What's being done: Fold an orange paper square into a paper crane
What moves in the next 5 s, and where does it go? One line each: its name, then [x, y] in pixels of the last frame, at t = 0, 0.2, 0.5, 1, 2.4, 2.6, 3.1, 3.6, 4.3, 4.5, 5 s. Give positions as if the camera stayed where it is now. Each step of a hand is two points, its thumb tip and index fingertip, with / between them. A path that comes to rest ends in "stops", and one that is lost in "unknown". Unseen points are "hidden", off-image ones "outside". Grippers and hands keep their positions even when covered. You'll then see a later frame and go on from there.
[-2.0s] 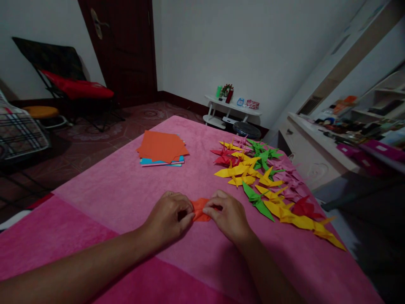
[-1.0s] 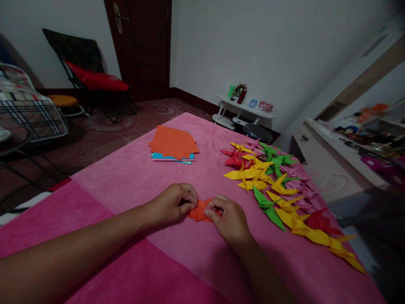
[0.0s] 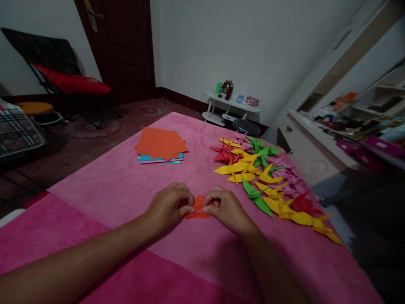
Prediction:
partly folded orange paper crane: [199, 207] [200, 207] [200, 207] [200, 207] [205, 189] [214, 175] [213, 180] [207, 188] [207, 183] [209, 186] [211, 188]
left hand: [194, 208]/[191, 207] [194, 209]/[192, 206] [194, 208]/[192, 207] [193, 207]/[189, 208] [187, 175]/[185, 165] [204, 173]/[204, 173] [212, 181]/[211, 184] [205, 177]/[196, 188] [211, 182]/[210, 182] [213, 185]/[213, 182] [210, 180]/[215, 181]
right hand: [205, 209]/[204, 207] [209, 206]/[207, 206] [209, 205]/[208, 207] [210, 204]/[209, 206] [212, 194]/[220, 197] [216, 179]/[223, 187] [210, 185]/[211, 183] [205, 192]/[203, 189] [206, 188]/[210, 185] [214, 183]/[216, 180] [221, 184]/[221, 183]

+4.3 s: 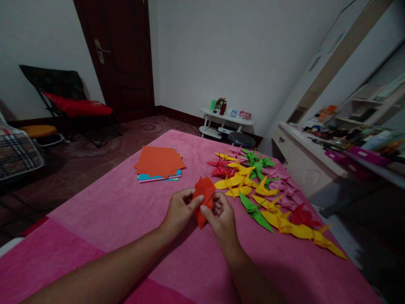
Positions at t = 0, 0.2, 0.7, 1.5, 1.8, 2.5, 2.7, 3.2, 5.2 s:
partly folded orange paper crane: [204, 200] [206, 202] [207, 204] [204, 203] [207, 205] [208, 208] [208, 209] [208, 211] [214, 195]
left hand: [207, 198]/[207, 199] [209, 202]/[209, 198] [206, 197]/[211, 197] [206, 198]/[206, 202] [207, 198]/[209, 204] [212, 204]/[204, 213] [213, 206]/[202, 214] [215, 217]/[213, 207] [202, 192]/[201, 195]
right hand: [203, 205]/[207, 202] [210, 200]/[212, 196] [217, 200]/[217, 199] [214, 208]/[209, 209] [216, 200]/[216, 199] [215, 196]/[216, 204] [216, 197]/[217, 207] [210, 199]/[210, 201] [221, 194]/[220, 196]

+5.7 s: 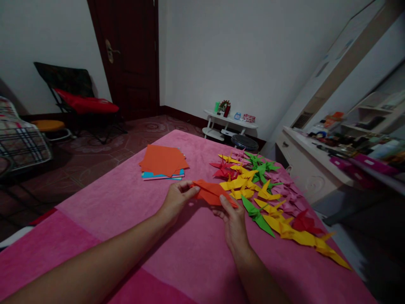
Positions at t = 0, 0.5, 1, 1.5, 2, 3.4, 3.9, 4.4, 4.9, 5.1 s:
partly folded orange paper crane: [212, 193] [213, 213] [208, 212] [206, 216] [204, 214] [194, 224] [199, 221] [197, 224] stops
left hand: [201, 188]/[201, 189] [207, 193]/[203, 185] [206, 194]/[204, 193] [208, 194]/[207, 192] [212, 202]/[209, 199] [211, 211]/[206, 217] [208, 208]/[205, 211] [214, 207]/[210, 211] stops
right hand: [222, 196]/[219, 195] [214, 199]/[214, 200] [216, 197]/[220, 196] [217, 197]/[219, 197] [218, 198]/[221, 202] [218, 209]/[217, 211] [219, 204]/[217, 207] [214, 210]/[213, 207] [215, 210]/[213, 208] [217, 207]/[214, 210]

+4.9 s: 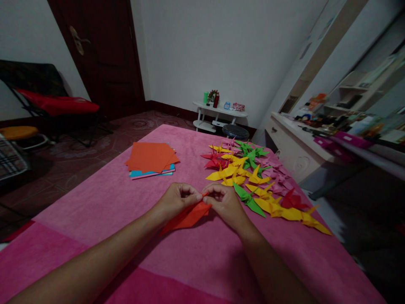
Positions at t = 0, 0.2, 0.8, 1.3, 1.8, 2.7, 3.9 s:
partly folded orange paper crane: [190, 215] [190, 215] [192, 214] [195, 213] [196, 209] [196, 219] [200, 226]
left hand: [204, 197]/[200, 203] [204, 197]/[200, 203] [204, 198]/[199, 204] [203, 195]/[200, 197] [199, 191]/[195, 190] [200, 190]/[197, 193] [194, 207]/[193, 201]
right hand: [205, 199]/[203, 199] [207, 197]/[204, 200] [204, 194]/[204, 200] [218, 181]/[208, 186] [203, 190]/[208, 200] [198, 197]/[204, 205] [195, 205]/[201, 211]

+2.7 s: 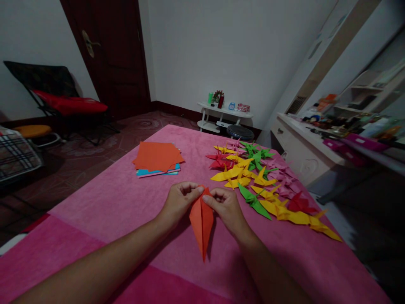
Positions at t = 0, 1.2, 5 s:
partly folded orange paper crane: [202, 219] [206, 226] [187, 201]
left hand: [206, 189]/[203, 193] [200, 206]/[199, 200] [189, 196]/[201, 193]
right hand: [204, 197]/[209, 205] [201, 205]/[207, 211] [229, 185]/[229, 158]

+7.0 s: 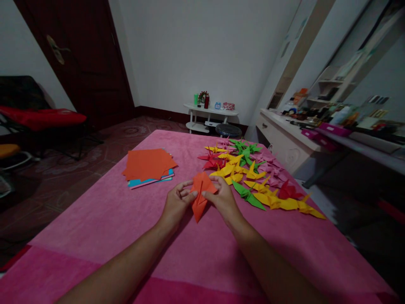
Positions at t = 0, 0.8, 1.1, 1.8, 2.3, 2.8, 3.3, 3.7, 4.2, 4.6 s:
partly folded orange paper crane: [202, 194] [202, 192] [200, 190] [199, 191] [201, 193] [202, 198] [200, 207] stops
left hand: [201, 191]/[195, 182] [200, 195]/[194, 178] [199, 192]/[192, 178] [200, 193]/[191, 178] [199, 190]/[192, 175] [197, 196]/[198, 186] [199, 206]/[197, 199] [197, 206]/[199, 195] [196, 210]/[202, 195] [196, 211]/[199, 200]
right hand: [204, 193]/[208, 179] [203, 193]/[204, 179] [207, 191]/[207, 176] [204, 193]/[204, 194] [205, 193]/[206, 194] [208, 198]/[206, 200] [201, 206]/[204, 207] [204, 208]/[206, 204] [203, 210]/[200, 201] [211, 205]/[204, 201]

